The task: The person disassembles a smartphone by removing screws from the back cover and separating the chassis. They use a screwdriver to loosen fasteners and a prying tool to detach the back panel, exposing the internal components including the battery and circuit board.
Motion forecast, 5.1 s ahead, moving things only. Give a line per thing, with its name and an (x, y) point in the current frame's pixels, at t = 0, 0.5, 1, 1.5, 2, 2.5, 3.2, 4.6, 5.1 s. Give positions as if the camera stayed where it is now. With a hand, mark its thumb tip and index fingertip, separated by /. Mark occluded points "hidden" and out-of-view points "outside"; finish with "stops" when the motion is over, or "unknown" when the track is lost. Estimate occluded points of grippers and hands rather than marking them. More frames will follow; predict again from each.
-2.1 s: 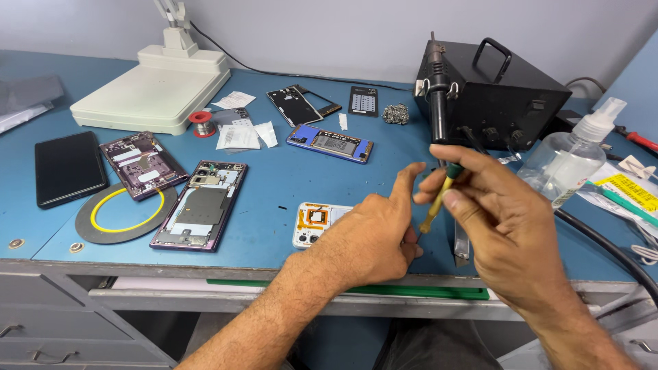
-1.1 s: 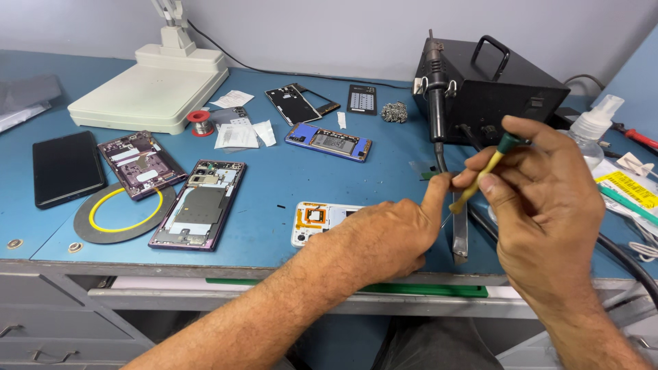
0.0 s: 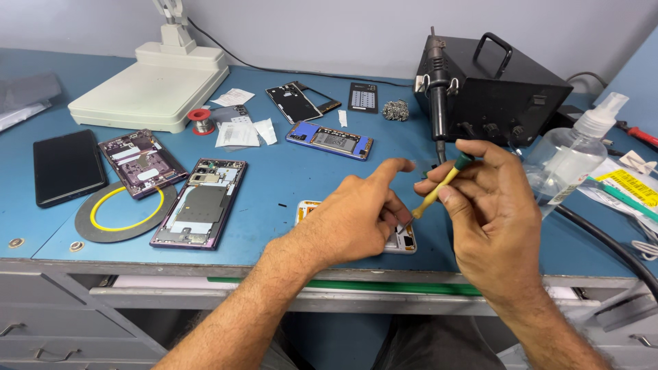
yellow screwdriver with green cap: (440, 188) (436, 189) (417, 184) (424, 189) (421, 185) (425, 182) (495, 160) (421, 146) (387, 165)
white smartphone with exposed internals: (358, 227) (358, 227) (358, 227) (358, 227) (358, 227) (358, 227) (358, 227) (360, 231) (381, 241)
left hand: (386, 220)/(413, 165) (382, 221)/(408, 162) (391, 230)/(403, 159) (391, 227)/(396, 153) (393, 231)/(392, 149) (392, 236)/(396, 142) (395, 235)/(414, 161) (328, 261)/(310, 155) (360, 276)/(338, 163)
right hand: (446, 188)/(461, 148) (440, 189)/(456, 148) (403, 194)/(412, 145) (419, 182)/(421, 148) (416, 188)/(417, 143) (428, 185)/(424, 141) (499, 154)/(523, 108) (426, 135)/(442, 92) (390, 159)/(394, 122)

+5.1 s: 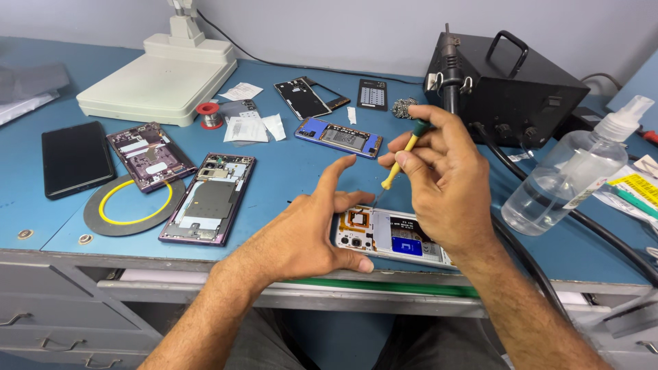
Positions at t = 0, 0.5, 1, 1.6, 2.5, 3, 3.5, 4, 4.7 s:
yellow screwdriver with green cap: (401, 159) (393, 165) (399, 167) (392, 166) (390, 168) (388, 165) (389, 165) (390, 159) (369, 156)
left hand: (372, 271)/(350, 156) (371, 267)/(349, 154) (373, 252)/(344, 151) (346, 208)/(357, 143) (287, 172)/(289, 151) (356, 261)/(344, 156) (358, 261)/(339, 155) (358, 263)/(336, 154) (352, 260)/(334, 148)
right hand: (404, 154)/(409, 115) (397, 163)/(390, 119) (400, 165)/(404, 126) (385, 164)/(391, 116) (389, 165)/(379, 122) (388, 166)/(379, 122) (374, 164)/(382, 117) (382, 166)/(384, 111) (373, 160)/(367, 106)

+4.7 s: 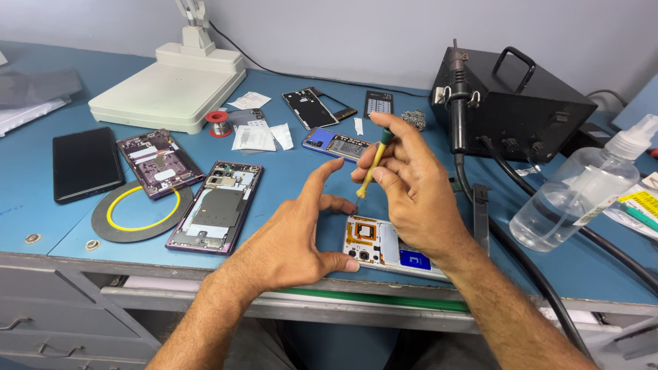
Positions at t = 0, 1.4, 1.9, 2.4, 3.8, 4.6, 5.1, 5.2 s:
right hand: (376, 171)/(372, 118) (359, 167)/(351, 125) (357, 167)/(358, 128) (376, 173)/(367, 121) (358, 166)/(356, 135) (366, 166)/(348, 131) (370, 168)/(357, 128) (351, 180)/(354, 133)

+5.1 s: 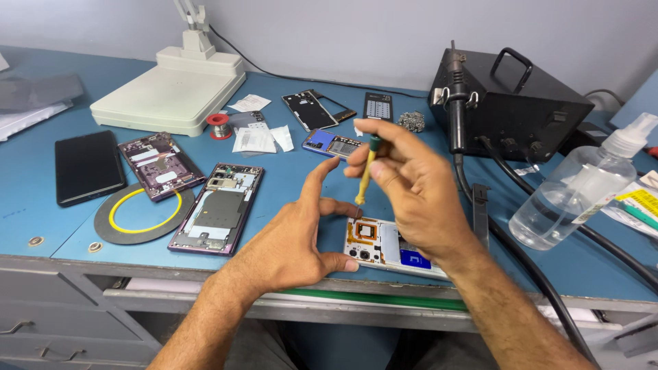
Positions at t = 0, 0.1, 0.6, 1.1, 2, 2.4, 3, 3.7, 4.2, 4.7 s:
yellow screwdriver with green cap: (366, 173) (365, 174) (372, 173) (363, 191) (356, 197) (354, 197) (354, 198) (357, 195) (368, 186) (374, 193)
left hand: (355, 270)/(332, 155) (354, 271)/(331, 155) (353, 268)/(326, 148) (352, 274)/(337, 158) (359, 271)/(325, 154) (361, 273)/(328, 158) (363, 277)/(330, 160) (362, 274)/(331, 160) (359, 274)/(333, 158) (356, 273)/(346, 164)
right hand: (369, 169)/(356, 129) (351, 181)/(353, 134) (375, 180)/(370, 119) (369, 197)/(357, 138) (353, 193)/(344, 149) (355, 195)/(347, 151) (357, 196)/(338, 152) (362, 193)/(344, 152) (373, 193)/(360, 137) (378, 198)/(369, 146)

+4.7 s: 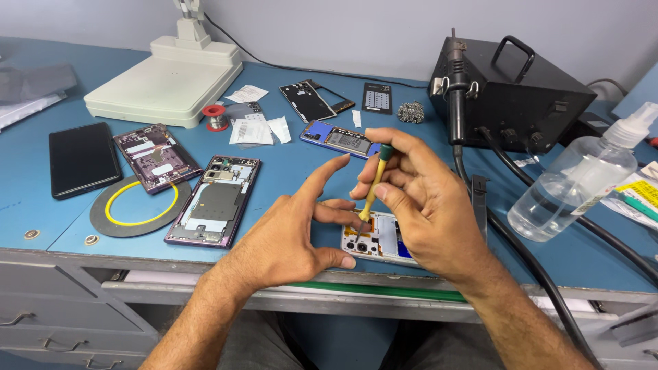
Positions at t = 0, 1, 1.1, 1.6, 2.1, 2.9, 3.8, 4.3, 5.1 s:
yellow screwdriver with green cap: (374, 185) (370, 197) (368, 195) (365, 189) (369, 189) (362, 197) (356, 197) (357, 200) (369, 192)
left hand: (357, 265)/(346, 156) (353, 276)/(332, 152) (352, 274)/(331, 152) (351, 271)/(330, 148) (359, 271)/(330, 157) (358, 269)/(329, 154) (359, 266)/(331, 152) (359, 270)/(329, 154) (356, 269)/(349, 157)
right hand: (378, 190)/(369, 137) (359, 194)/(353, 156) (372, 188)/(354, 155) (372, 186)/(353, 149) (372, 194)/(357, 142) (362, 203)/(344, 153) (358, 198)/(343, 155) (346, 202)/(340, 156) (374, 198)/(357, 148)

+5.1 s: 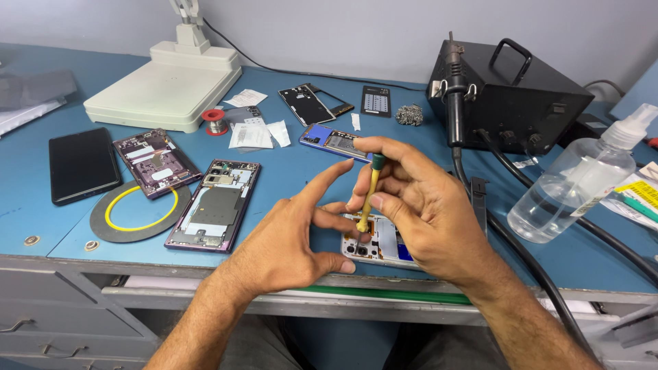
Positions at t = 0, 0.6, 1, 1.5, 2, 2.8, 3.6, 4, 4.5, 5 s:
yellow screwdriver with green cap: (370, 194) (369, 202) (364, 199) (370, 201) (396, 189) (393, 204) (394, 206) (392, 198) (403, 174) (398, 182)
left hand: (356, 272)/(349, 159) (365, 272)/(331, 152) (366, 271)/(334, 158) (366, 273)/(336, 158) (370, 276)/(357, 160) (378, 277)/(351, 156) (372, 272)/(337, 159) (374, 272)/(346, 157) (376, 286)/(355, 157) (377, 282)/(354, 160)
right hand: (375, 200)/(358, 150) (361, 199)/(350, 160) (363, 202)/(350, 161) (360, 199)/(354, 158) (402, 180)/(392, 131) (392, 203)/(377, 160) (391, 208)/(383, 163) (396, 200)/(382, 152) (407, 181)/(404, 121) (397, 188)/(394, 135)

